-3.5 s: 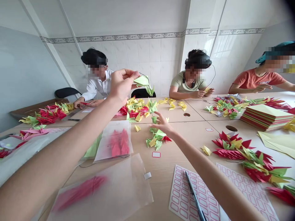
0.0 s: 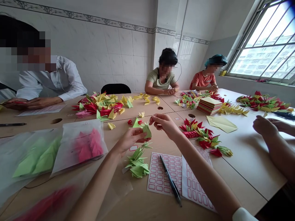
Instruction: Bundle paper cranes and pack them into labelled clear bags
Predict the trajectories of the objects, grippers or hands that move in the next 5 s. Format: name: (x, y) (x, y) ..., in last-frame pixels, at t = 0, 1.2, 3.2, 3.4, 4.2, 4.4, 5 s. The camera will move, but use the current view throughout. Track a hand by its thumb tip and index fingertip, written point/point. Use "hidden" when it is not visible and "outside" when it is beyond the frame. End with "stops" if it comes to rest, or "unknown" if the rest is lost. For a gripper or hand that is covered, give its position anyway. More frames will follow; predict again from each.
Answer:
left hand: (149, 133)/(151, 133) (152, 139)/(152, 137) (138, 127)/(135, 127) (138, 127)/(135, 126) (137, 127)/(134, 126) stops

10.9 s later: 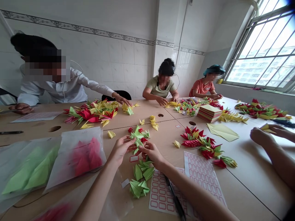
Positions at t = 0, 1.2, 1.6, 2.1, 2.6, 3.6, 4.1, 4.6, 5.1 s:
right hand: (139, 146)/(144, 149) (137, 148)/(139, 155) (137, 149)/(139, 155) (137, 148)/(138, 155) stops

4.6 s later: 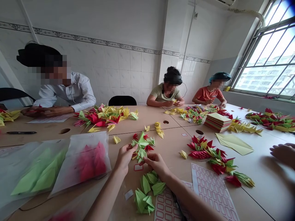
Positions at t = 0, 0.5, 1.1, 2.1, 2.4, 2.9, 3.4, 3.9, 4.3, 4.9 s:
right hand: (143, 156)/(141, 164) (143, 157)/(143, 165) (143, 158)/(142, 165) (143, 158)/(146, 164) (144, 157)/(145, 163) (143, 159)/(140, 151) (143, 159)/(144, 155) (143, 156)/(148, 157) stops

